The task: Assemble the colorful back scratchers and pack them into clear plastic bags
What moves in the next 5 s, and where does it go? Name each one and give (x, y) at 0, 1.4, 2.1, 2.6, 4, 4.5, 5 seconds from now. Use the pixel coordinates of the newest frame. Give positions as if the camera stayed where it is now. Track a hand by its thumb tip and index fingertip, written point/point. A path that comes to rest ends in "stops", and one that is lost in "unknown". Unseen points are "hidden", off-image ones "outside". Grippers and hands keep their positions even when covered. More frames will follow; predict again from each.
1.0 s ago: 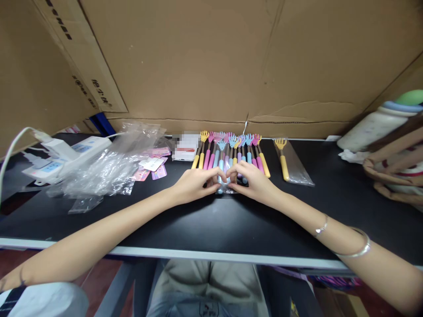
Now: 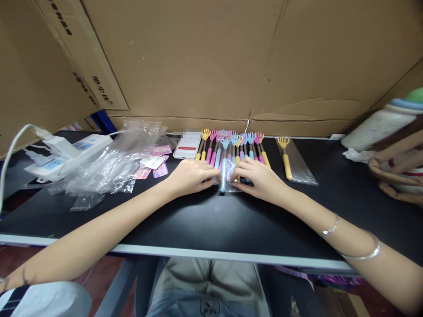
blue back scratcher in a clear plastic bag: (224, 165) (227, 162) (235, 162) (234, 162) (230, 169) (229, 169) (239, 161)
left hand: (218, 179)/(214, 178) (220, 173)/(216, 176) (232, 188)/(239, 176) (226, 175)/(230, 164) (224, 181)/(230, 170) (223, 179)/(230, 168) (225, 178)/(233, 169)
right hand: (233, 182)/(234, 183) (233, 182)/(231, 178) (236, 165)/(237, 170) (234, 169)/(233, 164) (230, 179)/(229, 169) (230, 178)/(225, 170) (236, 169)/(236, 161)

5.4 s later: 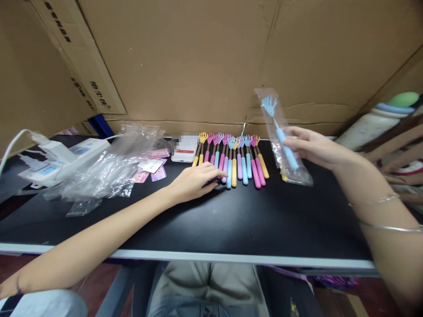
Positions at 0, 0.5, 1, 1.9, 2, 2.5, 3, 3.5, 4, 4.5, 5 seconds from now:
blue back scratcher in a clear plastic bag: (281, 135) (302, 152) (299, 158) (301, 161) (304, 164) (302, 161) stops
empty clear plastic bag: hidden hidden hidden hidden hidden hidden (140, 150) (151, 119) (195, 160) (201, 151) (205, 154)
left hand: (216, 182)/(225, 178) (215, 182)/(223, 180) (214, 182)/(222, 184) (215, 183)/(221, 185) (216, 183)/(221, 185) (178, 148)/(181, 146) (162, 151)/(155, 145) (149, 107)/(157, 108) (179, 134)/(181, 128) (188, 139)/(182, 134) (169, 125)/(168, 122)
right hand: (280, 142)/(275, 137) (303, 154)/(297, 151) (299, 162)/(297, 158) (299, 145)/(302, 143) (287, 146)/(286, 144) (251, 165)/(248, 169) (252, 166)/(249, 170) (249, 168)/(244, 170) (241, 169)/(236, 167) (238, 180)/(233, 164) (240, 178)/(235, 166)

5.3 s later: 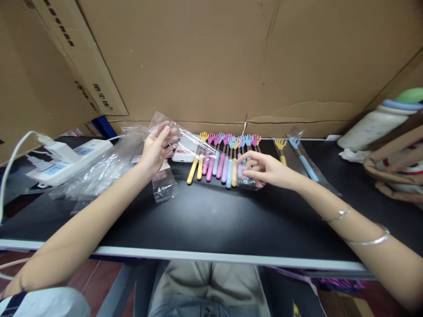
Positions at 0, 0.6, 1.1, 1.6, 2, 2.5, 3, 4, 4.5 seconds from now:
empty clear plastic bag: (207, 153) (206, 148) (205, 147) (205, 150) (204, 152) (207, 176) (206, 179) (207, 174) (206, 172)
left hand: (170, 125)/(169, 123) (188, 137)/(191, 137) (194, 141)/(197, 140) (200, 151)/(203, 148) (203, 153)/(207, 151) (227, 201)/(230, 199) (217, 190)/(222, 171) (214, 183)/(218, 166) (215, 184)/(218, 167)
right hand: (242, 174)/(237, 165) (246, 168)/(242, 164) (247, 163)/(244, 162) (246, 164)/(245, 163) (250, 157)/(251, 157) (246, 161)/(246, 164) (239, 170)/(239, 167) (244, 156)/(245, 153) (248, 153)/(243, 150)

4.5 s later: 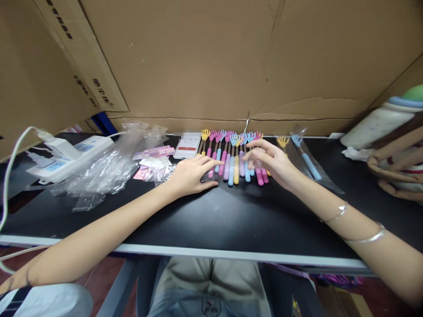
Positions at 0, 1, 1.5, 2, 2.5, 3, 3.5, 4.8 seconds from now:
left hand: (217, 181)/(220, 165) (217, 182)/(221, 166) (217, 181)/(220, 166) (217, 181)/(220, 167) (216, 180)/(217, 165) (216, 179)/(217, 163) (217, 179)/(218, 156) (217, 180)/(219, 158)
right hand: (251, 151)/(246, 147) (250, 151)/(251, 151) (250, 150)/(247, 148) (245, 159)/(241, 148) (243, 160)/(244, 150) (243, 163)/(241, 159) (243, 165)/(245, 165) (243, 167)/(234, 164)

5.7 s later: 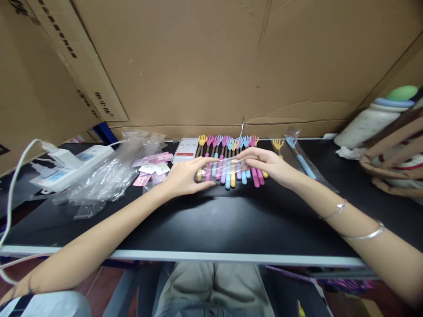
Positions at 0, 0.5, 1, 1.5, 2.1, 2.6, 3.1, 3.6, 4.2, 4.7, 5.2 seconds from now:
left hand: (215, 183)/(218, 160) (210, 179)/(214, 161) (213, 179)/(217, 164) (215, 181)/(220, 168) stops
right hand: (243, 160)/(235, 159) (240, 163)/(233, 162) (243, 163)/(238, 164) (246, 167)/(241, 169) (245, 167)/(240, 171) (243, 170)/(236, 170) (239, 172)/(234, 171) stops

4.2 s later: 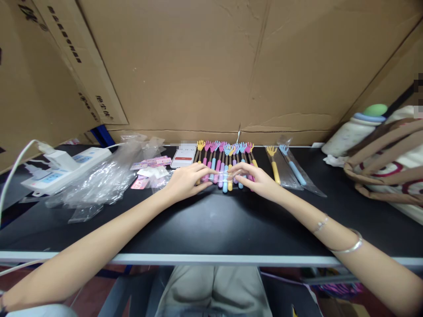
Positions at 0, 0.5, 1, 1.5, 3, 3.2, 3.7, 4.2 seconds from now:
right hand: (234, 176)/(229, 173) (234, 175)/(230, 173) (234, 177)/(230, 175) (234, 179)/(229, 176) (234, 181)/(229, 179) (233, 181)/(229, 178) (230, 186)/(225, 182) (231, 179)/(226, 176)

